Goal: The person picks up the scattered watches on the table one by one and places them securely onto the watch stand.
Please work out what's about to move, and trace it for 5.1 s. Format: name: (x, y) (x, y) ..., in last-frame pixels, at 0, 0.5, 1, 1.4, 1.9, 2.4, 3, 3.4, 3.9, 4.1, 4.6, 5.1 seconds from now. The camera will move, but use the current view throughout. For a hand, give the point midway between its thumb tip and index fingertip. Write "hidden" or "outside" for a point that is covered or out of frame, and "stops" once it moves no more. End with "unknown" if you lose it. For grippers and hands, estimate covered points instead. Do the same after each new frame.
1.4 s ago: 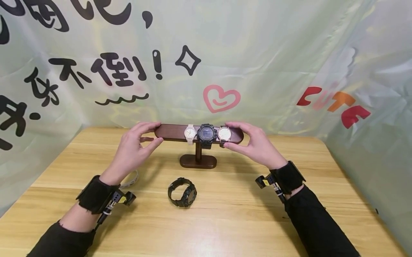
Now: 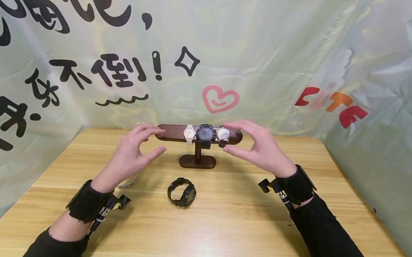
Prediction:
black digital sports watch: (183, 193) (183, 193) (183, 193) (183, 193) (183, 193) (184, 194) (184, 194) (184, 192) (185, 183) (186, 178) (187, 172) (187, 169)
left hand: (167, 141) (178, 155) (189, 176) (192, 188) (193, 195) (191, 196) (191, 196) (191, 194) (193, 185) (193, 180) (192, 174) (193, 173)
right hand: (228, 139) (220, 149) (214, 160) (209, 168) (205, 177) (202, 180) (201, 182) (202, 182) (202, 179) (202, 178) stops

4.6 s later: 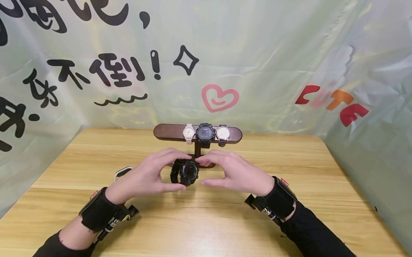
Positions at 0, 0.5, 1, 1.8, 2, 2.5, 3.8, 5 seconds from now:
black digital sports watch: (186, 172) (187, 169) (189, 171) (189, 171) (188, 171) (187, 172) (182, 170) (143, 151)
left hand: (192, 174) (192, 173) (193, 174) (194, 174) (194, 175) (194, 176) (187, 174) (148, 154)
right hand: (202, 174) (203, 175) (203, 176) (203, 175) (202, 176) (201, 176) (227, 147) (241, 137)

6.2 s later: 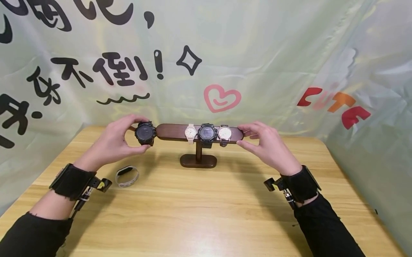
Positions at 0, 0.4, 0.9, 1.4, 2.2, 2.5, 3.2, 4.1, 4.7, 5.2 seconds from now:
black digital sports watch: (145, 133) (151, 132) (157, 131) (161, 132) (168, 131) (173, 132) stops
left hand: (150, 135) (155, 133) (161, 135) (165, 135) (173, 135) (178, 135) (180, 135) (180, 134) (173, 133) (160, 135)

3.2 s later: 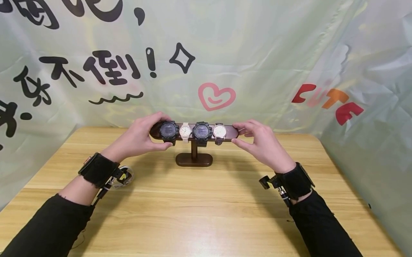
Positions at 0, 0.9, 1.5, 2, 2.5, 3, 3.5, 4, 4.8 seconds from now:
left hand: (174, 134) (175, 134) (167, 133) (154, 135) (142, 142) (140, 165) (136, 180) (134, 180) (141, 179)
right hand: (237, 135) (237, 135) (237, 135) (237, 134) (235, 134) (230, 139) (219, 149) (210, 159) (202, 170)

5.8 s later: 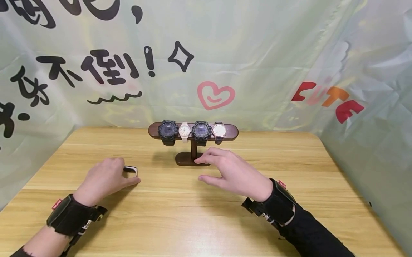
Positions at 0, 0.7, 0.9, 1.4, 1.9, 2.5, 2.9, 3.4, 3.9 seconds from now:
white fitness band: (131, 172) (138, 165) (142, 166) (146, 169) (155, 168) (168, 173) (171, 175) stops
left hand: (132, 180) (141, 169) (144, 169) (153, 171) (161, 170) (172, 176) (176, 178) stops
right hand: (200, 172) (199, 173) (199, 173) (198, 173) (195, 171) (189, 175) (184, 187) (182, 194) (182, 193)

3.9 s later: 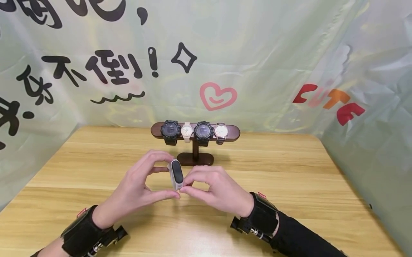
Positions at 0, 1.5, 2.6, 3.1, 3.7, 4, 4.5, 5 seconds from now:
white fitness band: (176, 174) (201, 154) (235, 131) (248, 123) (250, 123) (247, 126) (241, 132) (236, 134)
left hand: (179, 178) (157, 130) (160, 131) stops
right hand: (184, 192) (208, 171) (242, 148) (255, 140) (257, 139) (253, 141) (246, 146) (242, 147)

